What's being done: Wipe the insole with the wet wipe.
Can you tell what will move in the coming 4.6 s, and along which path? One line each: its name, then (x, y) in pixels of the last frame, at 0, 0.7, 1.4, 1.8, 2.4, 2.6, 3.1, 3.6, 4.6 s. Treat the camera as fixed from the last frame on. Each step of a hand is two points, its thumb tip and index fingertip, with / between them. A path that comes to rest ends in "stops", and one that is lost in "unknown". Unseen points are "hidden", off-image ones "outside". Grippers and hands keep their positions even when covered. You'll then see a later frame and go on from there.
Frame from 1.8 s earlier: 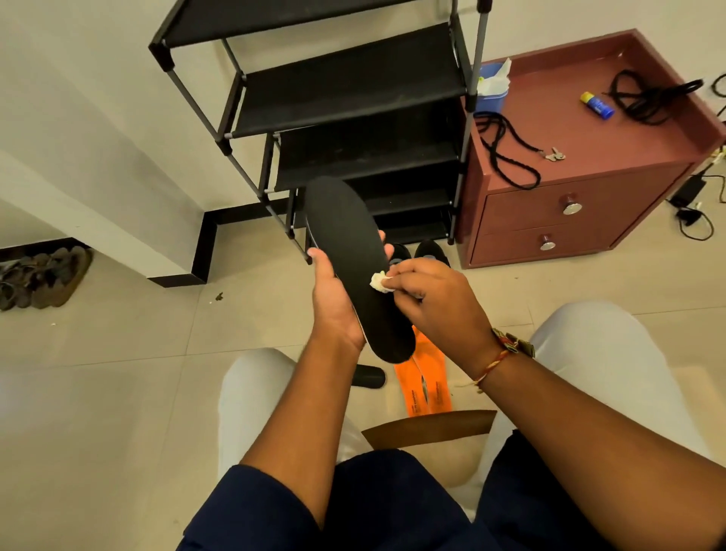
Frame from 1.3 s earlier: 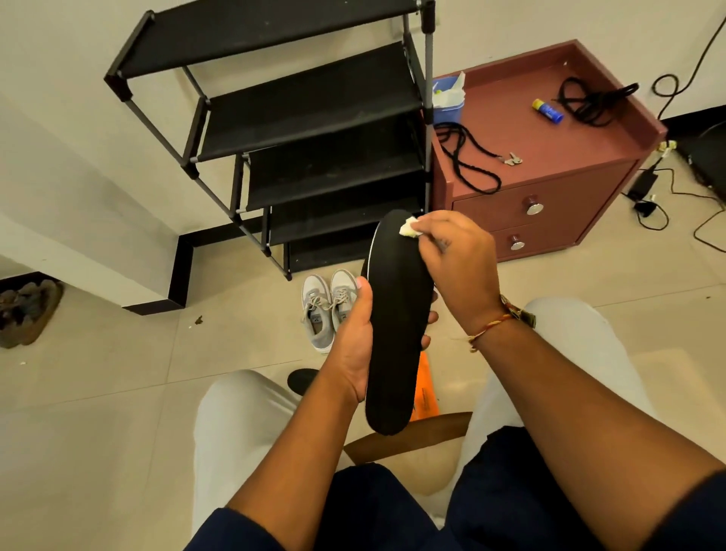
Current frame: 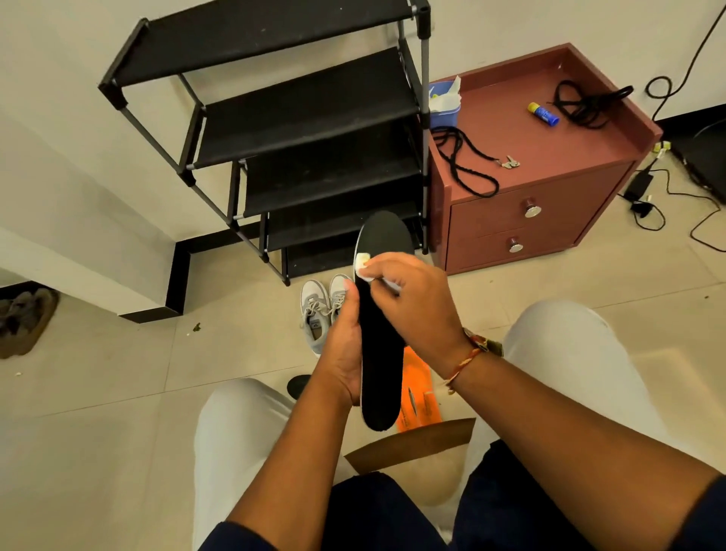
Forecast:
black insole: (382, 324) (269, 260) (392, 324) (403, 332) (338, 266) (286, 251) (352, 294) (339, 311) (362, 356)
white wet wipe: (363, 265) (332, 309) (394, 245) (419, 226) (332, 294) (320, 327) (358, 271) (406, 238) (370, 316)
left hand: (355, 283)/(403, 292) (219, 251)/(280, 230) (357, 285)/(412, 291) (375, 290)/(427, 305) (296, 240)/(355, 246) (242, 230)/(302, 225) (310, 262)/(368, 267) (303, 281)/(337, 286) (346, 349)/(346, 350)
right hand: (378, 276)/(366, 268) (348, 321)/(338, 311) (409, 248)/(398, 240) (435, 230)/(425, 219) (350, 302)/(334, 296) (339, 335)/(324, 328) (377, 279)/(366, 269) (415, 240)/(408, 232) (372, 315)/(372, 313)

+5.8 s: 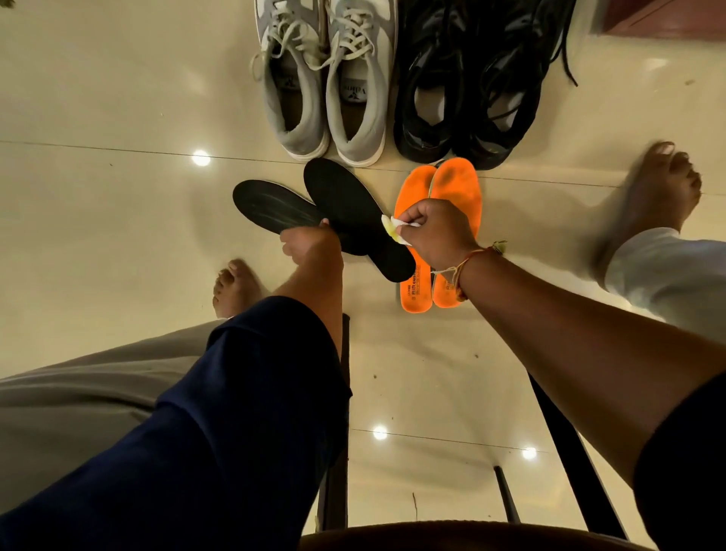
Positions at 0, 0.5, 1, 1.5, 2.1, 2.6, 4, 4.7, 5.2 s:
black insole: (292, 214) (294, 203) (299, 188) hidden hidden hidden hidden hidden hidden
white wet wipe: (395, 228) (401, 231) (432, 187) hidden hidden hidden hidden hidden hidden
right hand: (398, 226)/(398, 221) (403, 228)/(404, 223) (435, 184)/(437, 174) unknown

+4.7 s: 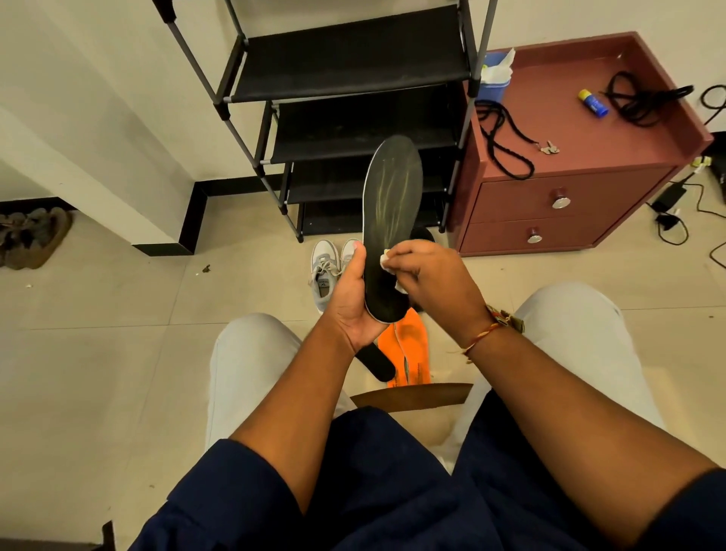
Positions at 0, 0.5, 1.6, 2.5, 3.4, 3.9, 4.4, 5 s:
black insole: (390, 228) (346, 223) (379, 230) (403, 233) (392, 226) (416, 260) (429, 276) (404, 252)
white wet wipe: (388, 261) (362, 294) (360, 288) (367, 266) (395, 252) (416, 227) (456, 211) (387, 248)
left hand: (362, 247)/(411, 251) (328, 237)/(375, 241) (365, 247)/(401, 253) (371, 249)/(413, 265) (369, 241)/(409, 248) (396, 258)/(436, 271) (414, 265)/(434, 278) (381, 246)/(407, 254)
right hand: (394, 269)/(384, 264) (374, 308)/(361, 303) (374, 296)/(360, 289) (377, 276)/(364, 269) (407, 265)/(398, 253) (427, 240)/(418, 230) (465, 214)/(460, 206) (395, 262)/(386, 250)

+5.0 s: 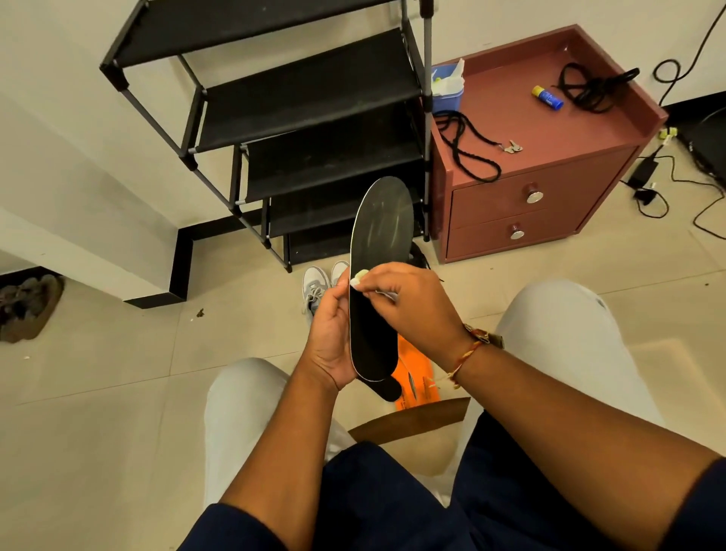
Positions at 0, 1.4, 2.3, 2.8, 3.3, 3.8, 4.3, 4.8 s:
black insole: (378, 278) (378, 305) (391, 316) (376, 308) (380, 310) (370, 308) (379, 309) (368, 301)
white wet wipe: (360, 278) (400, 244) (401, 232) (353, 275) (374, 239) (349, 275) (380, 206) (372, 245)
left hand: (353, 277)/(383, 279) (346, 277)/(390, 284) (373, 278)/(407, 291) (351, 281)/(388, 284) (352, 274)/(403, 282) (345, 274)/(384, 277) (352, 271)/(403, 279) (339, 268)/(389, 270)
right hand: (369, 291)/(359, 281) (409, 251)/(402, 244) (414, 235)/(406, 229) (365, 283)/(353, 277) (387, 243)/(378, 237) (357, 288)/(346, 280) (387, 210)/(382, 204) (386, 256)/(375, 248)

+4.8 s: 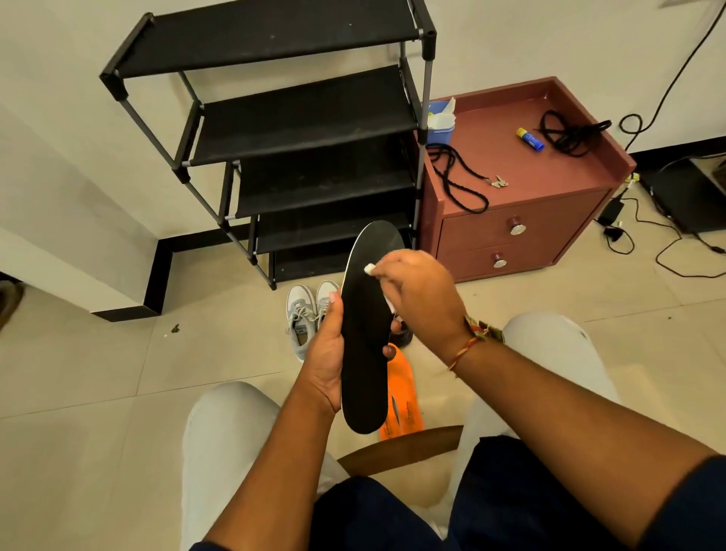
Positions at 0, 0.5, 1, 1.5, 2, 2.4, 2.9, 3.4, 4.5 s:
white wet wipe: (372, 270) (417, 240) (362, 294) (369, 240) (390, 229) (372, 294) (394, 229) (345, 280) (364, 261)
left hand: (339, 292)/(388, 296) (335, 290)/(392, 299) (341, 293)/(387, 300) (349, 293)/(398, 303) (347, 292)/(397, 306) (332, 295)/(380, 297) (345, 294)/(399, 308) (337, 296)/(381, 300) (326, 291)/(381, 298)
right hand: (385, 282)/(375, 273) (425, 227)/(420, 218) (376, 318)/(364, 300) (380, 251)/(370, 243) (400, 233)/(392, 228) (384, 303)/(371, 299) (404, 230)/(397, 224) (357, 287)/(348, 285) (374, 265)/(369, 268)

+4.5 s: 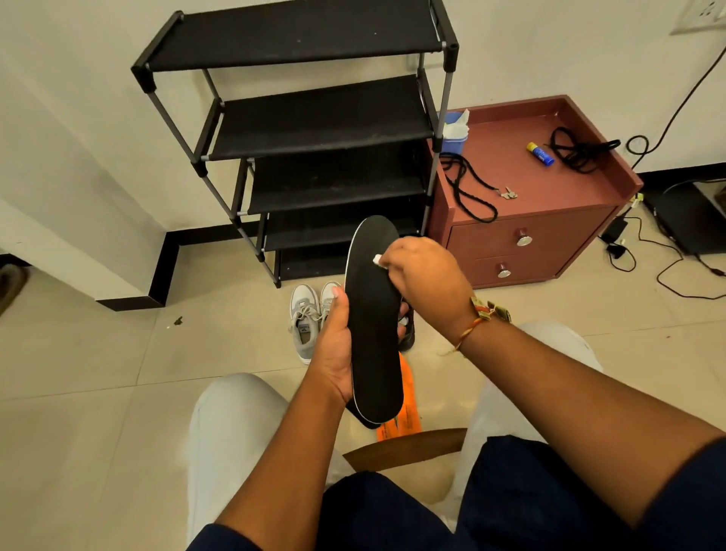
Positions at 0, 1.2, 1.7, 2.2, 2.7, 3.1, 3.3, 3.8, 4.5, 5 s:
black insole: (374, 319) (378, 325) (381, 327) (360, 311) (345, 312) (349, 325) (338, 329) (341, 355) (320, 397) (321, 391)
white wet wipe: (380, 260) (360, 255) (397, 234) (356, 332) (373, 344) (400, 310) (405, 312) (388, 321) (358, 367) (354, 363)
left hand: (342, 287)/(395, 297) (349, 290)/(399, 298) (355, 288)/(400, 300) (324, 289)/(377, 297) (306, 295)/(340, 294) (318, 310)/(327, 303) (315, 316)/(321, 311) (331, 351)/(321, 349) (312, 400)/(303, 401) (316, 390)/(310, 396)
right hand: (390, 265)/(385, 267) (373, 265)/(363, 262) (405, 237)/(398, 231) (367, 340)/(355, 336) (371, 340)/(365, 333) (398, 298)/(396, 284) (405, 305)/(403, 290) (391, 318)/(381, 308) (357, 361)/(356, 359) (356, 360)/(354, 355)

